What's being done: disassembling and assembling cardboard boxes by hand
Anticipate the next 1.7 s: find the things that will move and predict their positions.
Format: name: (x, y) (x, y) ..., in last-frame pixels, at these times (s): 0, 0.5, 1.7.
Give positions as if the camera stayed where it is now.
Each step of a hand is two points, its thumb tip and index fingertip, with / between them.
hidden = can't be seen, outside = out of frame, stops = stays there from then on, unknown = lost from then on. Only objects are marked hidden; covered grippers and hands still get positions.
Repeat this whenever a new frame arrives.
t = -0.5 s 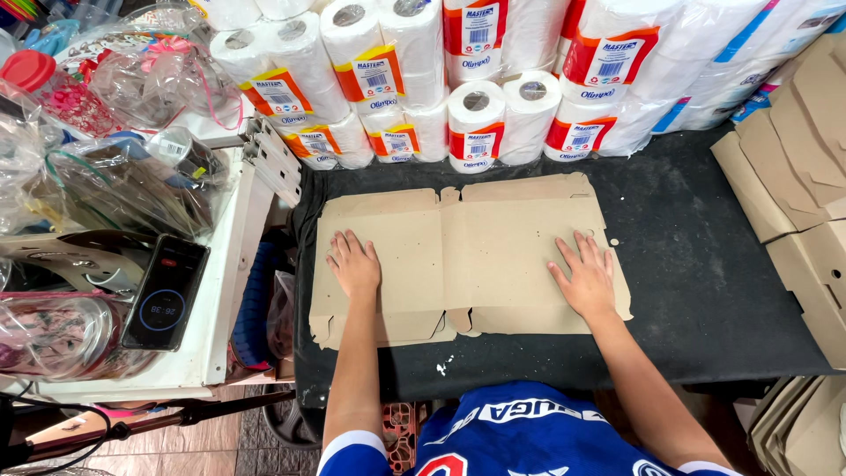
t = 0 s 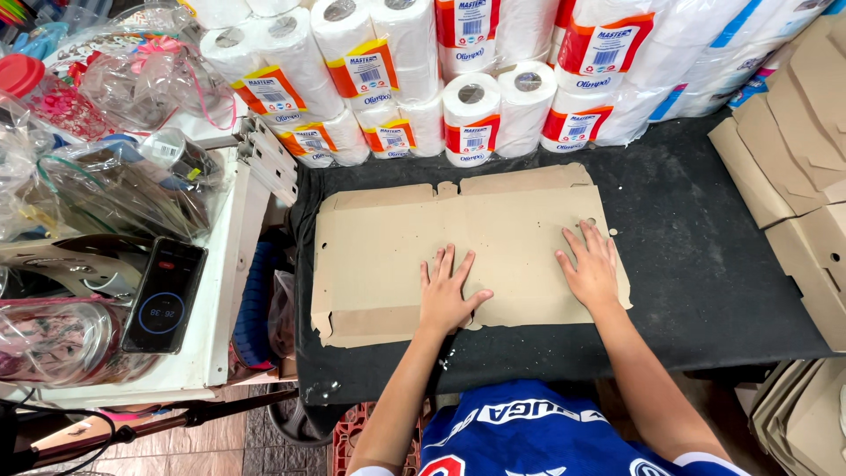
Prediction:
right hand: (555, 250)/(561, 230) (610, 267)/(625, 251) (624, 292)/(629, 272)

